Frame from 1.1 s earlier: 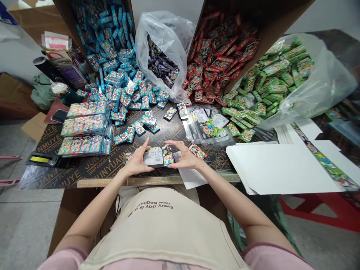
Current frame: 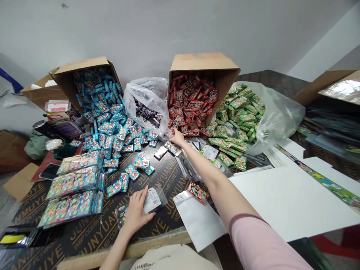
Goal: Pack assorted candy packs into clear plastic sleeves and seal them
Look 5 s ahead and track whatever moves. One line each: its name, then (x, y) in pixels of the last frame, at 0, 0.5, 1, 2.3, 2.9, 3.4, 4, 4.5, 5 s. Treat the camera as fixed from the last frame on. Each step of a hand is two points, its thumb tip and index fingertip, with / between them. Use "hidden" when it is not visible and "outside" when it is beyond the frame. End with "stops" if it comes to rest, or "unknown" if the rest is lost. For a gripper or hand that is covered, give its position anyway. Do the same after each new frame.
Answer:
clear printed plastic sleeve: (141, 205) (140, 212) (136, 223) (135, 215) (139, 213) (138, 213) (130, 220) stops
red candy pack: (172, 132) (181, 144) (156, 195) (167, 194) (157, 203) hidden hidden hidden hidden
green candy pack: hidden hidden hidden hidden hidden (208, 154) (175, 178) (159, 215) (162, 204)
left hand: (151, 213)/(148, 187) (149, 221)/(148, 192) (151, 190)/(152, 191) (156, 221)/(149, 191) (149, 222)/(140, 187) (150, 216)/(144, 188) (163, 202)/(159, 188) (158, 207)/(156, 208) (156, 206)/(157, 203)
right hand: (170, 140)/(173, 129) (182, 143)/(182, 140) (161, 217)/(160, 192) (168, 204)/(164, 185) (160, 217)/(161, 182) (208, 158)/(210, 148) (181, 181)/(183, 170) (162, 231)/(155, 195) (163, 218)/(162, 187)

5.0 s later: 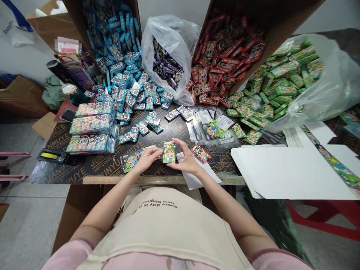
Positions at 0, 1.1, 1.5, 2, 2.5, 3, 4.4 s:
clear printed plastic sleeve: (139, 160) (146, 156) (147, 156) (160, 151) (164, 157) stops
left hand: (164, 153)/(164, 152) (154, 164)/(149, 135) (154, 166)/(153, 136) (156, 142)/(154, 136) (158, 139)/(160, 138) (163, 137)/(160, 137) (166, 143)/(169, 143)
right hand: (168, 162)/(173, 139) (168, 163)/(165, 142) (167, 165)/(162, 142) (173, 131)/(175, 123) (171, 137)/(174, 132) (172, 135)/(171, 136) (179, 156)/(178, 154)

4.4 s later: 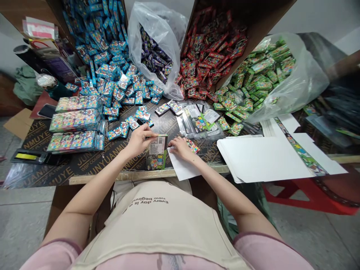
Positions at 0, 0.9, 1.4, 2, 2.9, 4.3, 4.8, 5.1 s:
clear printed plastic sleeve: (157, 152) (157, 152) (157, 152) (157, 153) (157, 153) (155, 149) (134, 150) (131, 148)
left hand: (157, 137)/(160, 136) (156, 137)/(158, 136) (156, 137)/(158, 136) (156, 137)/(158, 136) (155, 137)/(158, 136) (154, 137)/(155, 134) (144, 163)/(152, 149) (149, 157)/(150, 151)
right hand: (170, 149)/(169, 148) (170, 148)/(170, 149) (172, 148)/(172, 153) (173, 146)/(170, 148) (172, 148)/(171, 152) (158, 130)/(158, 125) (174, 147)/(172, 146) (177, 146)/(174, 148)

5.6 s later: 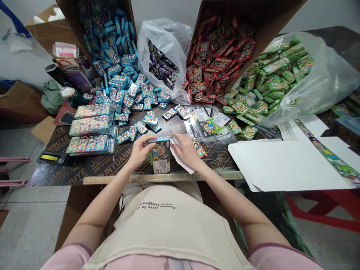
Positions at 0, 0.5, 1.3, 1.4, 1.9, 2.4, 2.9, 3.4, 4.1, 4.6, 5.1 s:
clear printed plastic sleeve: (161, 155) (155, 155) (156, 156) (156, 156) (159, 157) (158, 157) (157, 158) (140, 150) (87, 143) stops
clear printed plastic sleeve: hidden hidden hidden hidden hidden hidden hidden hidden (217, 123) (217, 120) (218, 104)
left hand: (156, 143)/(158, 139) (153, 140)/(150, 140) (154, 142)/(154, 142) (154, 141)/(153, 142) (156, 147)/(159, 146) (156, 146)/(155, 147) (159, 144)/(155, 147) (140, 153)/(140, 147) (109, 149)/(102, 140) (130, 145)/(128, 137) (134, 142)/(133, 135)
right hand: (172, 144)/(171, 133) (180, 144)/(178, 137) (159, 138)/(162, 122) (159, 137)/(161, 121) (172, 141)/(168, 134) (157, 142)/(160, 144) (157, 144)/(159, 143) (173, 126)/(173, 123) (196, 132)/(197, 129) (204, 132)/(218, 120) (229, 112)/(225, 111)

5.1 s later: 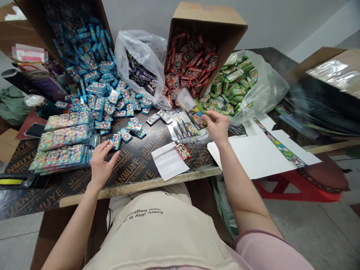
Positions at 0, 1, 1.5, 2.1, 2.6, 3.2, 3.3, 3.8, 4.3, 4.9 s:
white backing paper sheet: (169, 161) (169, 161) (169, 161) (169, 161) (169, 161) (169, 161) (169, 161) (169, 161) (183, 172) (173, 129)
clear printed plastic sleeve: (192, 110) (144, 159) (135, 165) (141, 153) (122, 157) (117, 165) (119, 163) (128, 164) (152, 131) (174, 146)
left hand: (117, 151)/(115, 144) (144, 173)/(150, 155) (138, 157)/(143, 155) (135, 147)/(146, 145) (120, 149)/(135, 145) (131, 166)/(130, 146) (130, 163)/(131, 149) (138, 162)/(141, 153) (175, 168)/(168, 157) (155, 125)/(157, 124)
right hand: (202, 115)/(199, 115) (146, 167)/(149, 160) (146, 150)/(145, 137) (145, 139)/(147, 140) (125, 139)/(128, 126) (126, 156)/(131, 150) (128, 154)/(127, 145) (137, 151)/(126, 130) (157, 112)/(156, 99) (182, 127)/(185, 123)

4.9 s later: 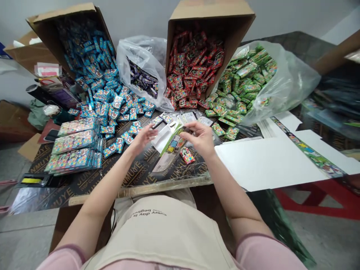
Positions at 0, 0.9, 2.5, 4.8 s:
white backing paper sheet: (167, 135) (162, 141) hidden (214, 146)
clear printed plastic sleeve: (169, 152) (146, 167) (148, 157) hidden
left hand: (153, 129)/(158, 128) (148, 163)/(154, 157) (146, 163)/(147, 159) unknown
right hand: (179, 132)/(183, 128) (148, 154)/(152, 149) (270, 147)/(309, 145) (214, 161)/(211, 159)

